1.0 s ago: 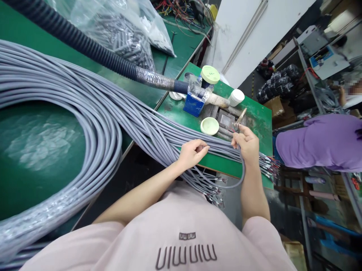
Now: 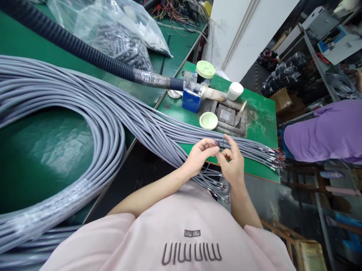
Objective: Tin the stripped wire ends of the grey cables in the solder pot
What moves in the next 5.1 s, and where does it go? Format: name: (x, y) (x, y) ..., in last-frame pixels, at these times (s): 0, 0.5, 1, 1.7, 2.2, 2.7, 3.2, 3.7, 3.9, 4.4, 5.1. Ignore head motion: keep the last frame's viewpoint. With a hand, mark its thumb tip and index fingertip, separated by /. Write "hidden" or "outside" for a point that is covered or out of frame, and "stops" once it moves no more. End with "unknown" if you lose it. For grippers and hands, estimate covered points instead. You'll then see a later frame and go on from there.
grey cable with stripped wire ends: (222, 160) (221, 161) (221, 163) (227, 184) (229, 179) (232, 177) (234, 177) (233, 179) (236, 176) (230, 152) (230, 152)
left hand: (218, 149)/(215, 146) (218, 147)/(214, 145) (217, 146)/(215, 146) (214, 144)/(213, 146) (217, 156)/(217, 154) (215, 144)/(216, 142) (214, 146)/(217, 150) (221, 153)/(221, 153) (221, 147)/(220, 145) (227, 151)/(225, 151) (227, 148)/(224, 149)
right hand: (217, 152)/(223, 136) (216, 152)/(222, 136) (215, 153)/(220, 137) (213, 153)/(219, 137) (219, 150)/(222, 135) (221, 153)/(219, 136) (222, 156)/(218, 137) (221, 157)/(217, 138) (221, 162)/(223, 142) (222, 149)/(221, 145) (230, 148)/(228, 151)

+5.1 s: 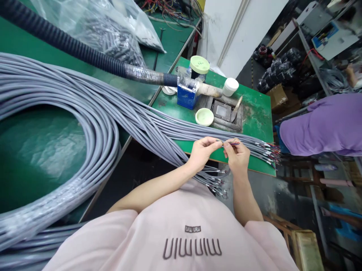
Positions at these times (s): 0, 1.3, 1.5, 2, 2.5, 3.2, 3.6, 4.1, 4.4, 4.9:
grey cable with stripped wire ends: (226, 147) (229, 154) (229, 154) (239, 146) (238, 145) (241, 163) (244, 174) (243, 179) stops
left hand: (223, 143)/(220, 144) (202, 135)/(202, 136) (202, 135)/(202, 135) (201, 135)/(202, 136) (201, 135)/(201, 136) (200, 135)/(201, 136) (199, 136)/(199, 136) stops
right hand: (225, 142)/(224, 146) (205, 114)/(207, 116) (204, 114)/(206, 116) (226, 108)/(230, 112) (226, 110)/(228, 112) (235, 133)/(237, 138) (240, 142)/(238, 148) (237, 144)/(236, 154) (234, 146)/(237, 158) (234, 146)/(232, 157)

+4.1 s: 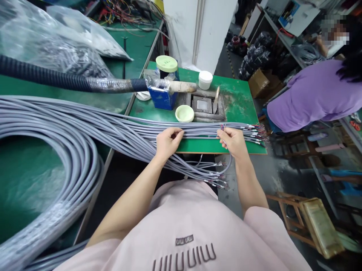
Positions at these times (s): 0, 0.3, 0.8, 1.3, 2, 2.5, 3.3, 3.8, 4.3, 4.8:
grey cable with stripped wire ends: (230, 162) (230, 162) (229, 161) (240, 169) hidden hidden hidden hidden hidden hidden
grey cable with stripped wire ends: hidden hidden hidden (226, 135) (222, 145) (227, 153) (215, 177) (214, 177) (213, 174) (210, 175)
left hand: (183, 133)/(182, 133) (183, 133)/(182, 133) (183, 133)/(182, 134) (190, 139)/(190, 138) (204, 149)/(203, 149) (205, 165)/(207, 162) (201, 140)/(202, 139) (199, 137)/(200, 137) (200, 140)/(199, 140) (200, 137)/(199, 136)
right hand: (217, 130)/(220, 140) (215, 133)/(221, 143) (215, 133)/(217, 144) (246, 164)/(249, 171) (231, 150)/(226, 146) (234, 145)/(224, 149) (210, 154)/(205, 160) (208, 155)/(204, 161) (209, 152)/(204, 159) (205, 155)/(202, 160)

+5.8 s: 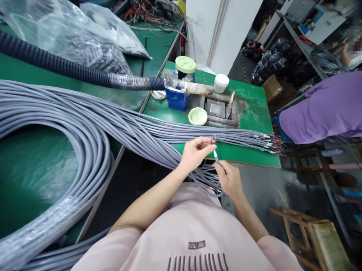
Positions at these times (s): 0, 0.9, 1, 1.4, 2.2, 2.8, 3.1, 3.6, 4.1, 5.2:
grey cable with stripped wire ends: (221, 188) (221, 189) (222, 190) (227, 184) (228, 179) (233, 147) (231, 146) (236, 140) (240, 135) (240, 134)
left hand: (217, 146)/(214, 143) (217, 145)/(213, 143) (217, 145)/(213, 144) (215, 149)/(212, 149) (216, 149)/(213, 151) (197, 136)/(195, 141) stops
right hand: (216, 165)/(212, 168) (217, 164)/(212, 166) (217, 163)/(212, 166) (220, 158)/(213, 153) (218, 150)/(217, 157) (206, 113)/(212, 119) (200, 114)/(204, 118) (209, 106)/(213, 111) (223, 107)/(226, 110) (223, 107)/(225, 109)

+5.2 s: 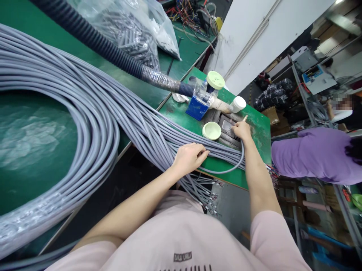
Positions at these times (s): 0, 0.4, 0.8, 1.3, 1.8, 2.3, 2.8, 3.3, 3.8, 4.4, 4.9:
grey cable with stripped wire ends: (242, 157) (247, 165) (236, 197) (227, 206) (225, 203) (222, 214) (223, 211) (224, 208) (224, 198) (222, 202) (244, 203)
left hand: (208, 151)/(203, 156) (207, 151)/(203, 155) (221, 167)/(220, 161) (220, 163)/(219, 166) (224, 174)/(225, 175) (226, 183)/(228, 186) (226, 182)/(225, 183) (229, 187)/(224, 185) (228, 185)/(221, 182) (219, 169)/(220, 167) (217, 162)/(219, 160)
right hand: (233, 127)/(233, 129) (238, 130)/(239, 136) (232, 160)/(229, 167) (222, 178)/(216, 186) (224, 180)/(220, 192) (230, 172)/(229, 171) (242, 167)/(237, 168) (246, 163)/(243, 168) (229, 174)/(225, 178) (229, 185)/(229, 177) (232, 180)/(231, 169)

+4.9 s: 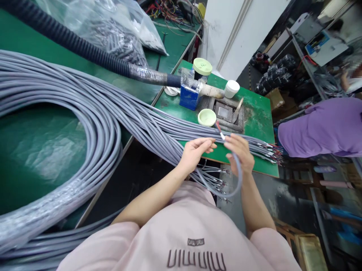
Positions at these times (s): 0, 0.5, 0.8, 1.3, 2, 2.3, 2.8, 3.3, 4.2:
grey cable with stripped wire ends: (239, 173) (250, 124) (238, 117) (231, 118) (243, 110) (239, 109) (239, 110) (239, 175) (223, 186)
left hand: (211, 141)/(214, 141) (196, 135)/(198, 134) (197, 135)/(199, 134) (197, 134)/(198, 134) (195, 135)/(194, 126) (195, 135)/(195, 127) (196, 135)/(197, 128) (215, 148)/(217, 151) (222, 157)/(224, 169)
right hand: (227, 156)/(224, 145) (225, 103)/(219, 107) (212, 100)/(210, 107) (204, 103)/(205, 111) (240, 94)/(238, 101) (236, 94)/(234, 101) (233, 93)/(232, 100) (228, 164)/(222, 156) (225, 189)/(216, 185)

